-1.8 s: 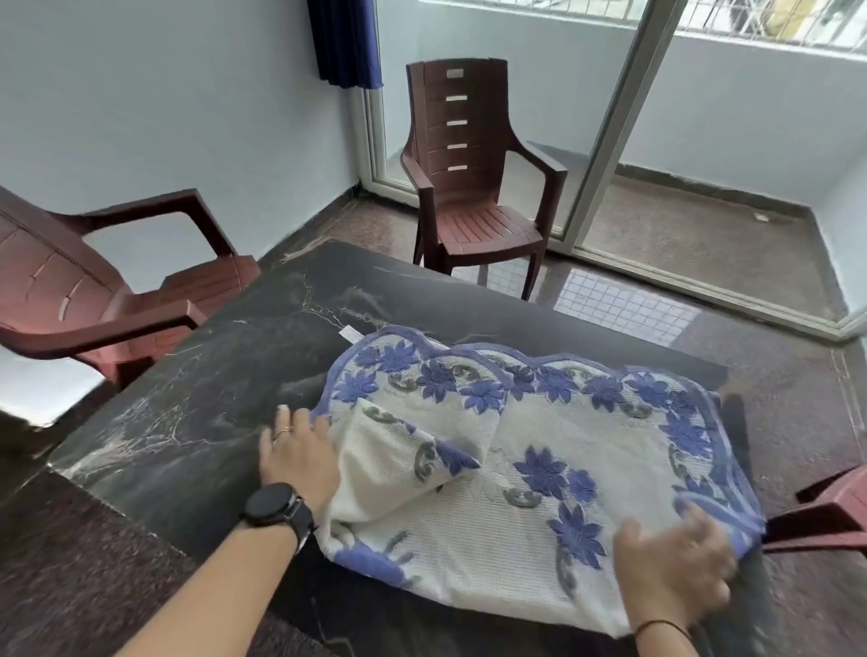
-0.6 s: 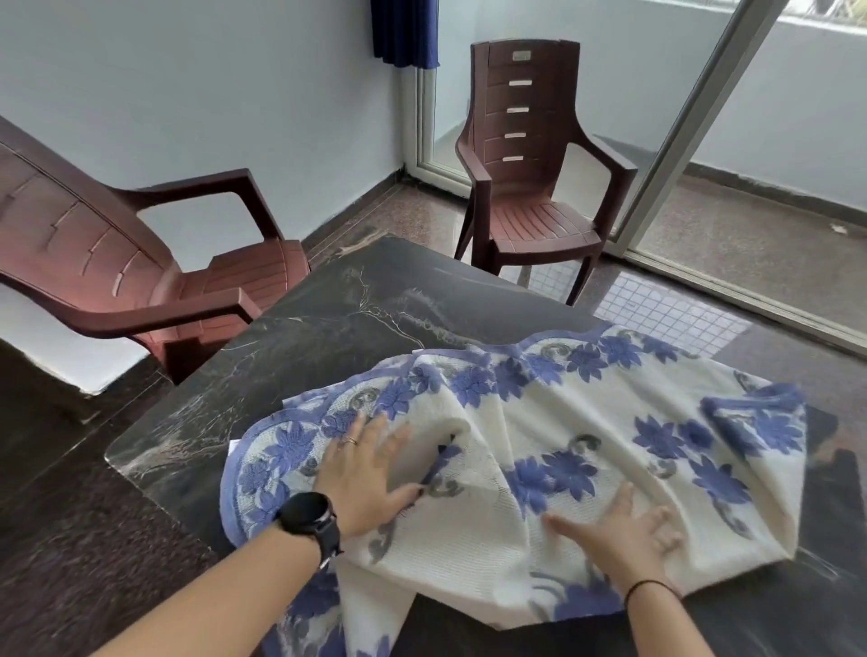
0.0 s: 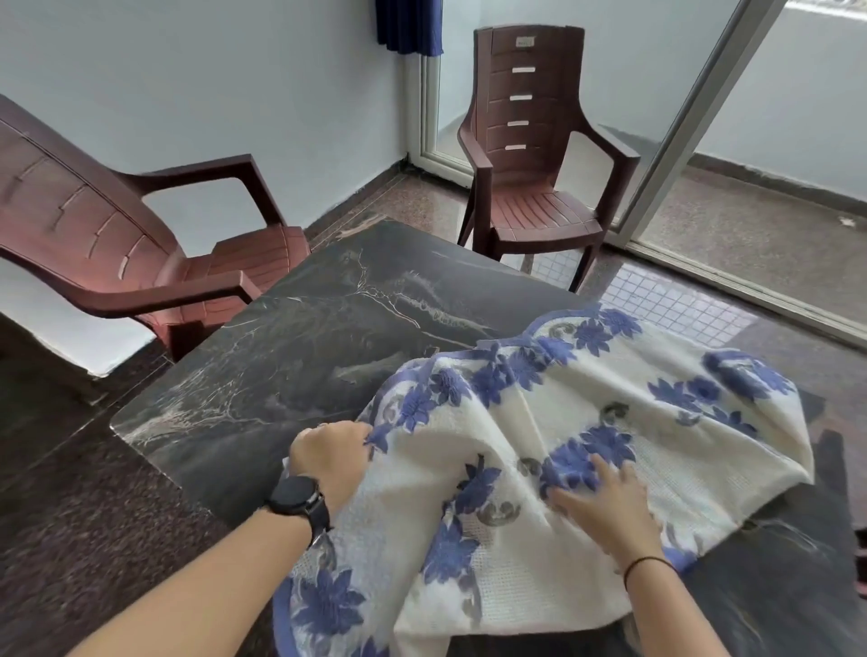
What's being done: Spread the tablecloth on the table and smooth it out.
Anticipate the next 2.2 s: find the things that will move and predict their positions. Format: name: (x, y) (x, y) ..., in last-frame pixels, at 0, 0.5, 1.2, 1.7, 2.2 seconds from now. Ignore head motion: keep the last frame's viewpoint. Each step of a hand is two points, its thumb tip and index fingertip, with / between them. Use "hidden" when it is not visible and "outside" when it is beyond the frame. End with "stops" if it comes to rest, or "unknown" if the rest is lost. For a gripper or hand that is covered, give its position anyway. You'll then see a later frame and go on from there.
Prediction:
white tablecloth with blue flowers: (535, 474) (557, 488) (559, 481) (457, 427) (352, 372)
left hand: (373, 438)/(369, 441) (564, 582)/(543, 562) (485, 586)/(461, 500) unknown
right hand: (547, 483)/(596, 452) (542, 367)/(541, 394) (647, 445)/(634, 453) unknown

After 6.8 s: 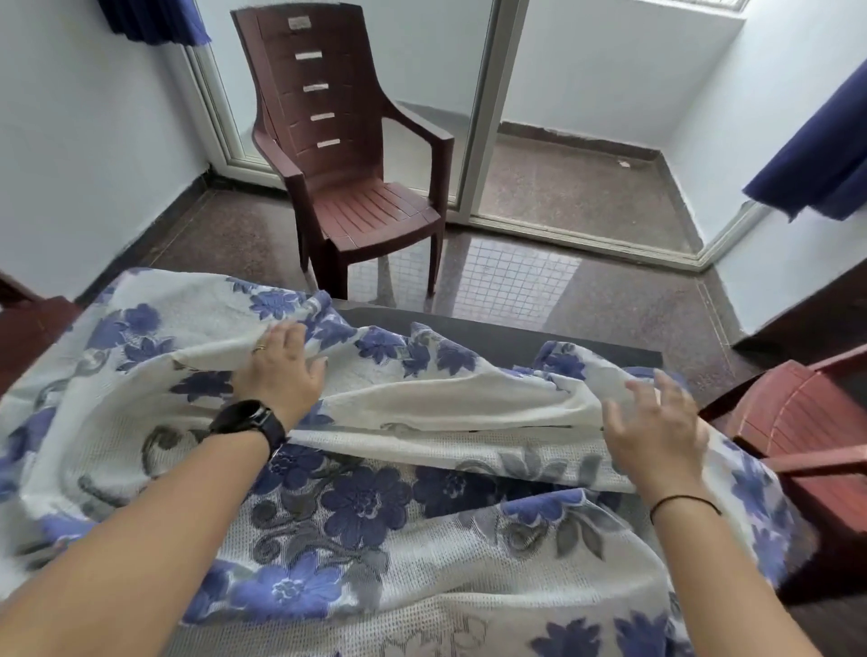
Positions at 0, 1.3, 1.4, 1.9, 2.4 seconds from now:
white tablecloth with blue flowers: (400, 481) (418, 460) (419, 462) (351, 521) (361, 632)
left hand: (318, 357)/(299, 322) (319, 477)/(281, 435) (316, 479)/(280, 435) (224, 521)/(191, 466) outside
right hand: (617, 402)/(641, 383) (640, 528)/(659, 539) (654, 547)/(672, 531) outside outside

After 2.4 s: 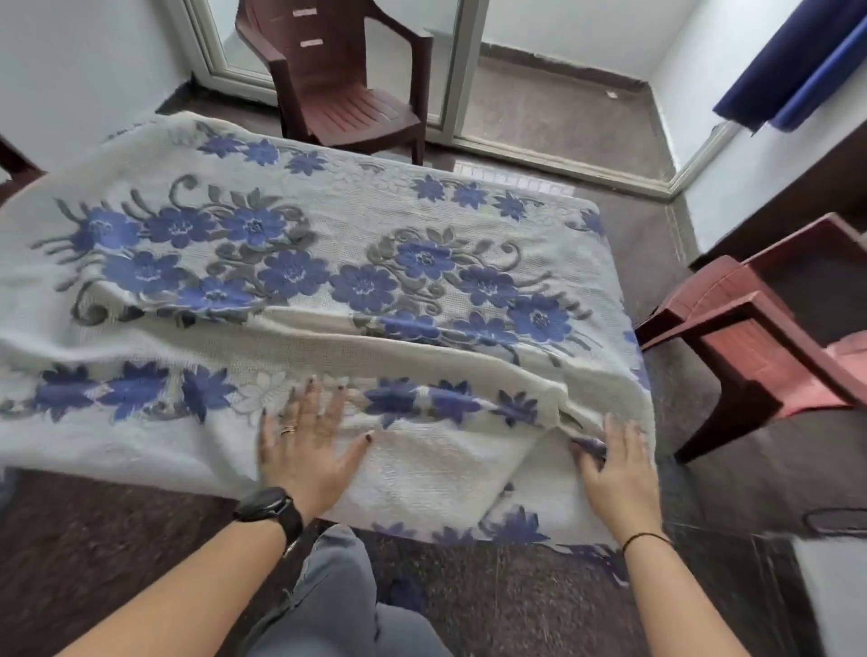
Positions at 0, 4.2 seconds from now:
white tablecloth with blue flowers: (332, 318) (278, 254)
left hand: (367, 432)/(341, 374) (206, 149)/(188, 126)
right hand: (579, 448)/(613, 414) (399, 214)/(461, 231)

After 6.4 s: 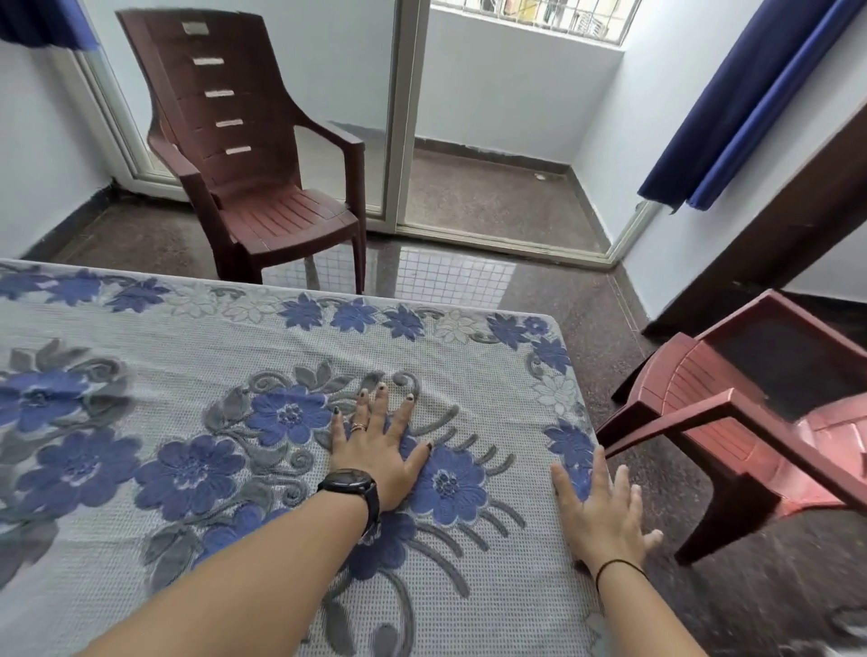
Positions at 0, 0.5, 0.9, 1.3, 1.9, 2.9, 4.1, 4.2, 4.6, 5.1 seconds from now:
white tablecloth with blue flowers: (230, 467) (208, 506) (191, 503) (195, 505) (202, 505) (199, 508) (131, 536) (114, 542) (66, 561) (362, 416)
left hand: (427, 440)/(409, 393) (409, 544)/(399, 478) (428, 550)/(419, 482) (419, 561)/(409, 489) (419, 578)/(404, 502) (406, 598)/(395, 516) outside outside outside outside
right hand: (558, 466)/(601, 449) (517, 557)/(577, 527) (540, 562)/(598, 530) (534, 587)/(602, 552) (543, 607)/(616, 574) (534, 618)/(615, 581) outside/(272, 601) outside/(261, 611) outside/(245, 638) outside

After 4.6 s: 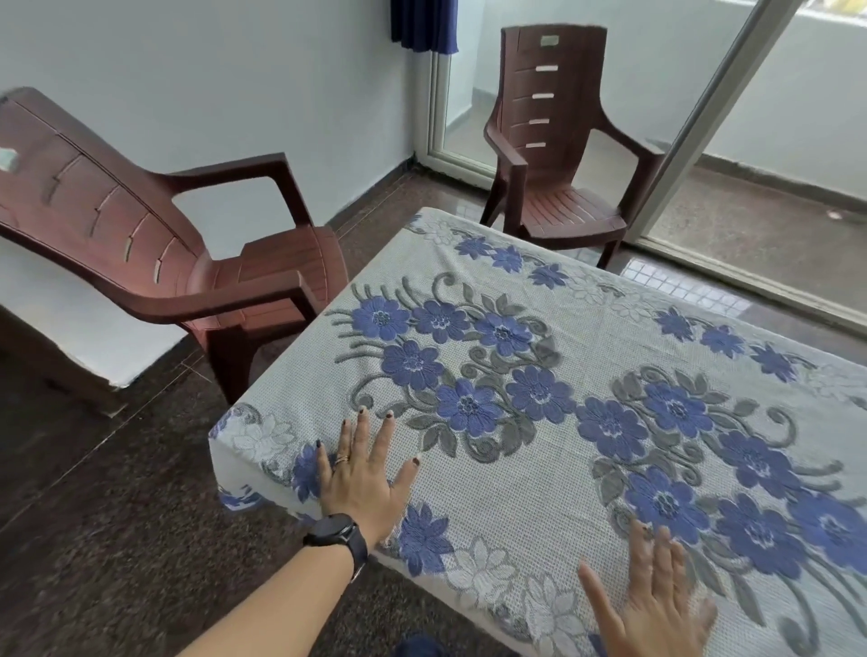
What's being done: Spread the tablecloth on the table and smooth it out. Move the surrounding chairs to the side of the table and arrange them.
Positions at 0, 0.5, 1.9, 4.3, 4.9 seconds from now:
white tablecloth with blue flowers: (576, 413) (614, 458) stops
maroon plastic armchair: outside outside outside (816, 615) (856, 642)
left hand: (411, 467)/(383, 408) (460, 483)/(439, 440) outside outside outside
right hand: (586, 564)/(637, 513) (598, 584)/(644, 537) outside unknown

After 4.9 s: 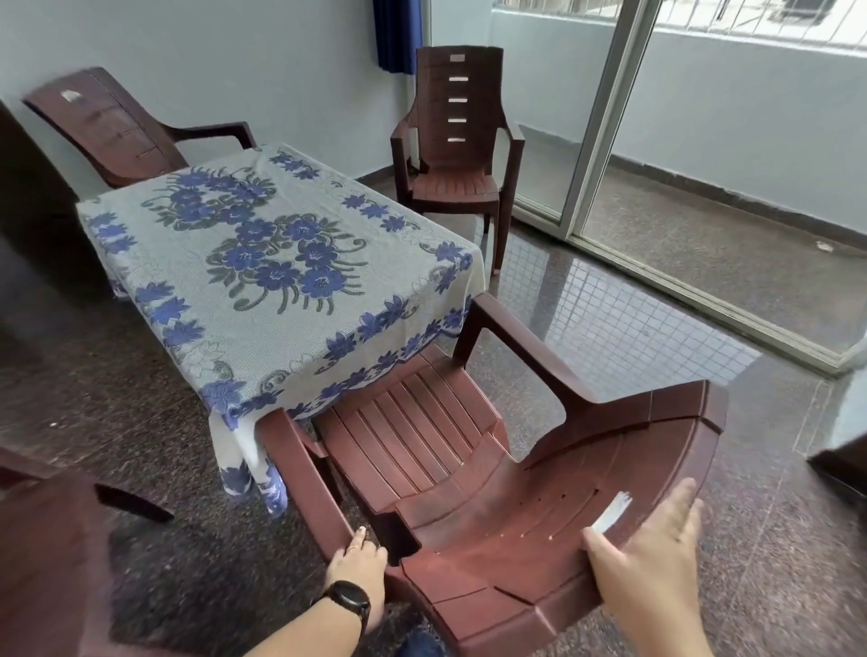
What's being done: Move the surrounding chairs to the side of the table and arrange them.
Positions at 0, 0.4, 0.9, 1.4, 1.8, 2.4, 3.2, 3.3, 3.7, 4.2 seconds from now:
maroon plastic armchair: (481, 488) (482, 484) (375, 450) stops
maroon plastic armchair: (455, 163) (455, 163) (455, 163) (455, 163) (455, 163) (455, 163) (455, 163) (455, 163) (465, 131) (465, 124)
left hand: (375, 586)/(381, 538) (379, 596)/(384, 550) (551, 373)/(534, 354) (626, 269)/(600, 245) (639, 219)/(613, 202) (567, 165)/(546, 158) (547, 115)/(530, 114) (539, 113)/(523, 112) (518, 123)/(502, 125) (518, 135)/(505, 135)
right hand: (585, 521)/(688, 470) (604, 517)/(701, 474) (699, 373)/(747, 325) (709, 279)/(724, 243) (685, 219)/(689, 191) (608, 138)/(608, 120) (560, 67)/(557, 60) (548, 60)/(544, 53) (510, 52)/(507, 43) (493, 60)/(494, 48)

